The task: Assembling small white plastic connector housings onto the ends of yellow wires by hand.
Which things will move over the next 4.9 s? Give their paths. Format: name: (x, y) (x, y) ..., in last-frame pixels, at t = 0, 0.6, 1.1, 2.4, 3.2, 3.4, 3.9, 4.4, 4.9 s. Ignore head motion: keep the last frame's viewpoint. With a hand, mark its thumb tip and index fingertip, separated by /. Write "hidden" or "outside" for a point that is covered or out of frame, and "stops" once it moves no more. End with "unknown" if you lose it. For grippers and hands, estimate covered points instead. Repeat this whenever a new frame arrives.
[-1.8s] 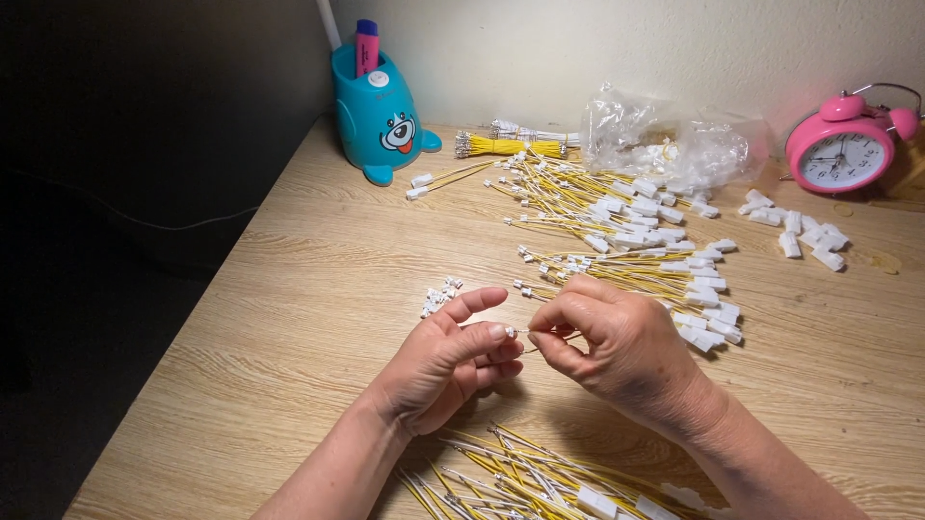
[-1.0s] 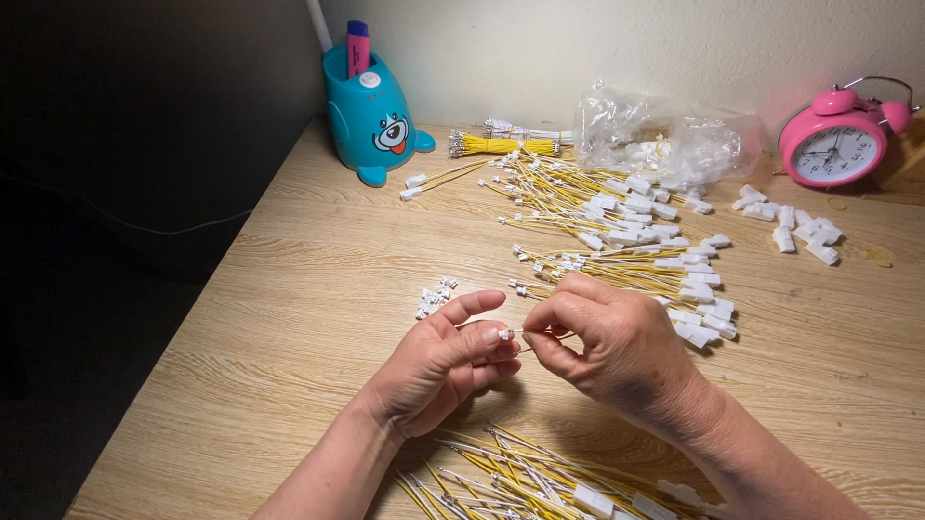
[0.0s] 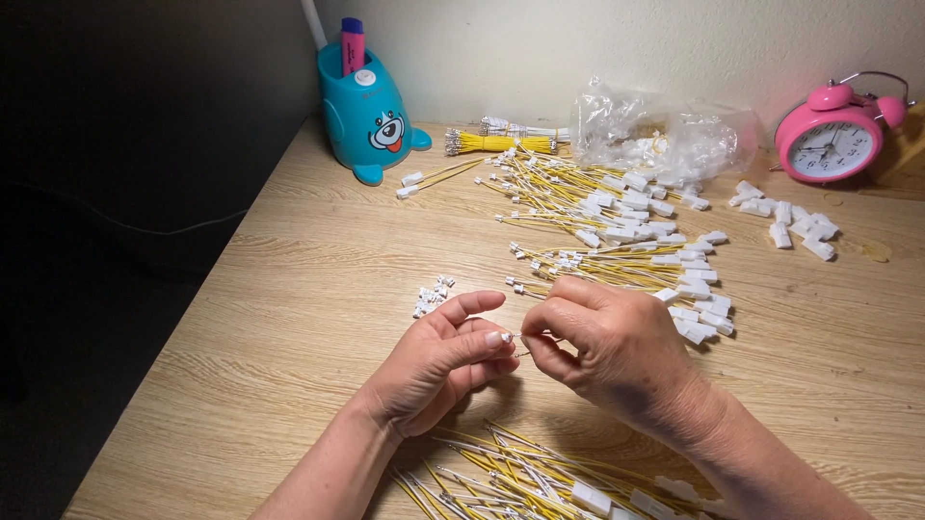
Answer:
yellow and white wire pair with white plug: (558, 339) (557, 339) (555, 338) (516, 329) stops
small white connector housing: (506, 337) (506, 336) (504, 334) (496, 321) (501, 328) stops
right hand: (538, 323)/(536, 336) (536, 324)/(534, 335) (533, 324)/(531, 335) (519, 338)/(508, 325) (524, 320)/(530, 337) stops

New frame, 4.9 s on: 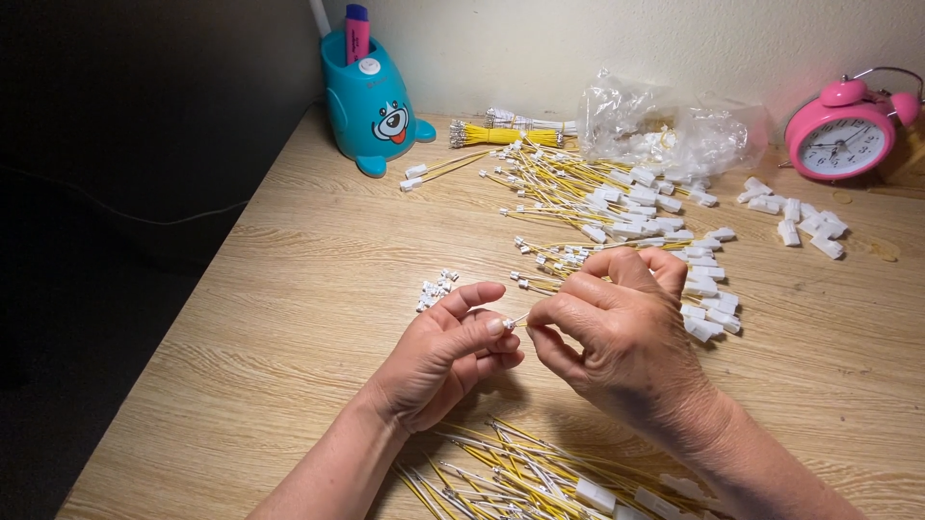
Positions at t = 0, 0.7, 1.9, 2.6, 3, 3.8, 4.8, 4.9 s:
yellow and white wire pair with white plug: (525, 321) (526, 321) (575, 298) hidden hidden hidden hidden hidden
yellow and white wire pair with white plug: (577, 487) (577, 487) (577, 487) (571, 493) (597, 476) (596, 437) (560, 401) (562, 384)
left hand: (501, 324)/(500, 293) (502, 329)/(503, 297) (495, 315)/(496, 287) (512, 335)/(519, 307) (514, 339)/(525, 318) (527, 372)/(548, 361) (547, 399)/(541, 414) (532, 387)/(529, 406)
right hand: (536, 312)/(539, 329) (536, 314)/(539, 331) (568, 308)/(574, 296) (602, 495)/(607, 491) (631, 484)/(632, 493) (640, 421)/(620, 417) (583, 390)/(590, 412) (589, 365)/(606, 392)

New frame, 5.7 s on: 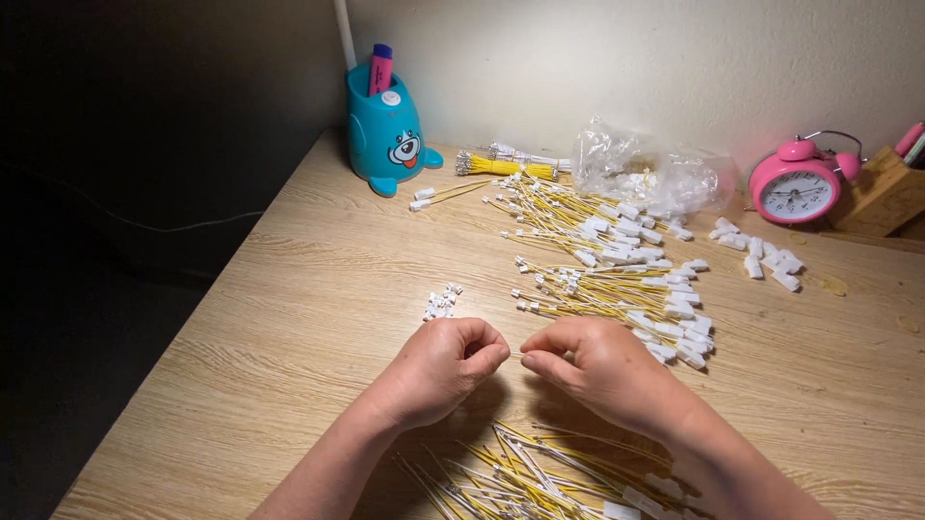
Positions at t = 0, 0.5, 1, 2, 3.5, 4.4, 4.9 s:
yellow and white wire pair with white plug: (520, 354) (513, 339) (509, 341) (519, 340) stops
left hand: (505, 351)/(501, 370) (459, 305)/(467, 294) (455, 330)/(457, 319) (505, 327)/(509, 319) stops
right hand: (525, 362)/(523, 366) (516, 341)/(522, 354) (515, 347)/(509, 348) (526, 346)/(521, 344) (532, 333)/(530, 330) (533, 333)/(531, 342) (534, 337)/(532, 343)

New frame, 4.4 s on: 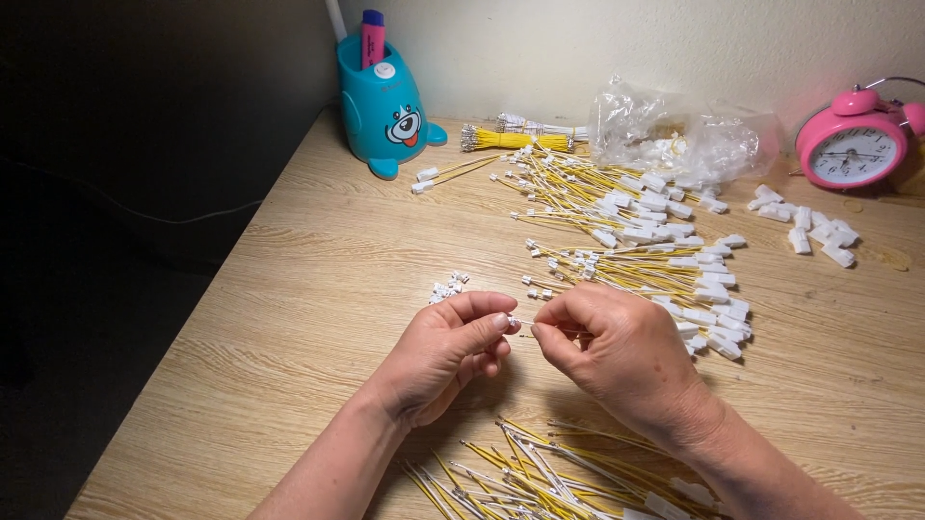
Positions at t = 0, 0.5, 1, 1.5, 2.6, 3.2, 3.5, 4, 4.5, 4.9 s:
left hand: (509, 323)/(511, 307) (510, 325)/(515, 312) (507, 323)/(513, 317) (509, 324)/(516, 319) (515, 318)/(516, 322) (504, 309)/(507, 315) (500, 306)/(504, 311) (505, 305)/(505, 307) (509, 312)/(510, 315) (510, 312)/(512, 317)
right hand: (542, 326)/(540, 335) (543, 330)/(541, 337) (548, 327)/(545, 336) (544, 325)/(540, 333) (543, 323)/(540, 333) (532, 342)/(527, 326) (534, 333)/(522, 313) (542, 330)/(548, 322) (545, 309)/(548, 330) (550, 310)/(556, 331)

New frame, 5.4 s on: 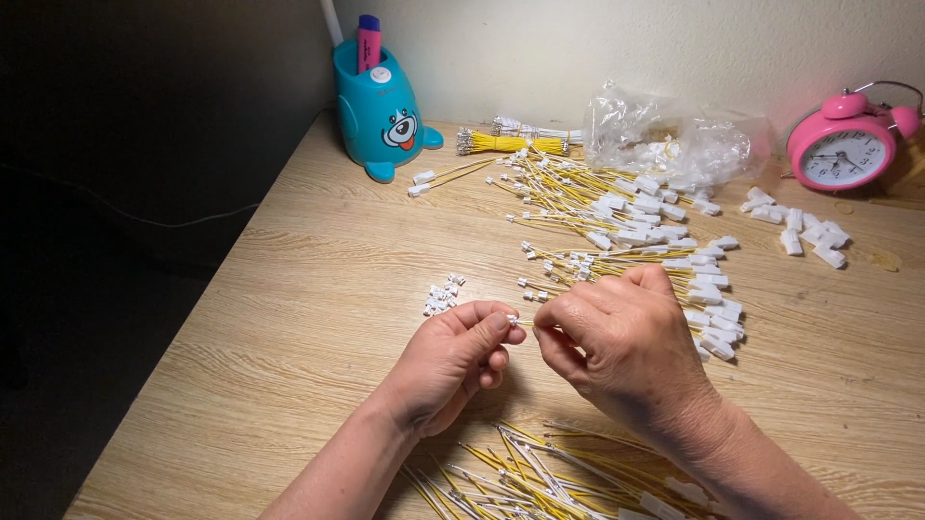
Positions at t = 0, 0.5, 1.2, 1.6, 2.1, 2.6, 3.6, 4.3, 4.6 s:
yellow and white wire pair with white plug: (623, 443) (623, 443) (623, 443) (623, 443) (623, 443) (623, 443) (637, 457) (562, 296) (525, 320)
left hand: (508, 317)/(510, 322) (509, 319)/(512, 322) (512, 321)/(516, 327) (513, 324)/(514, 325) (513, 320)/(516, 322) (515, 319)/(519, 321) (527, 343)/(534, 326) (564, 368)/(561, 343) (573, 376)/(565, 373)
right hand: (545, 314)/(551, 335) (536, 315)/(541, 332) (541, 317)/(551, 337) (539, 317)/(548, 334) (540, 315)/(551, 340) (532, 317)/(544, 330) (665, 456)/(682, 466) (572, 309)/(571, 317) (546, 332)/(549, 344)

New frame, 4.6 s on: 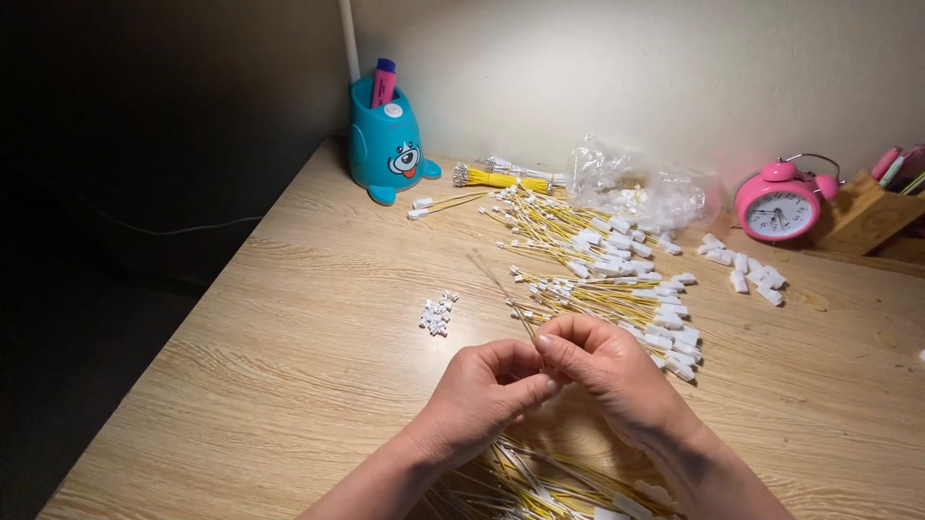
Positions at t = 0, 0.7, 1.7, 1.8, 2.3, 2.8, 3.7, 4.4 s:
yellow and white wire pair with white plug: (526, 324) (519, 320) (535, 333) (537, 337) (511, 325) (521, 326) (523, 334) (514, 345)
left hand: (561, 382)/(554, 379) (535, 347)/(535, 337) (467, 301)/(472, 306) (475, 304)/(479, 311) (504, 318)/(501, 312) (494, 315)/(498, 322) (510, 328)/(507, 342) (445, 314)/(450, 308)
right hand: (538, 342)/(539, 353) (553, 362)/(534, 354) (580, 354)/(575, 360) (571, 350)/(558, 343) (517, 330)/(514, 338) (524, 333)/(528, 344) (521, 338)/(523, 351) (509, 348)/(506, 357)

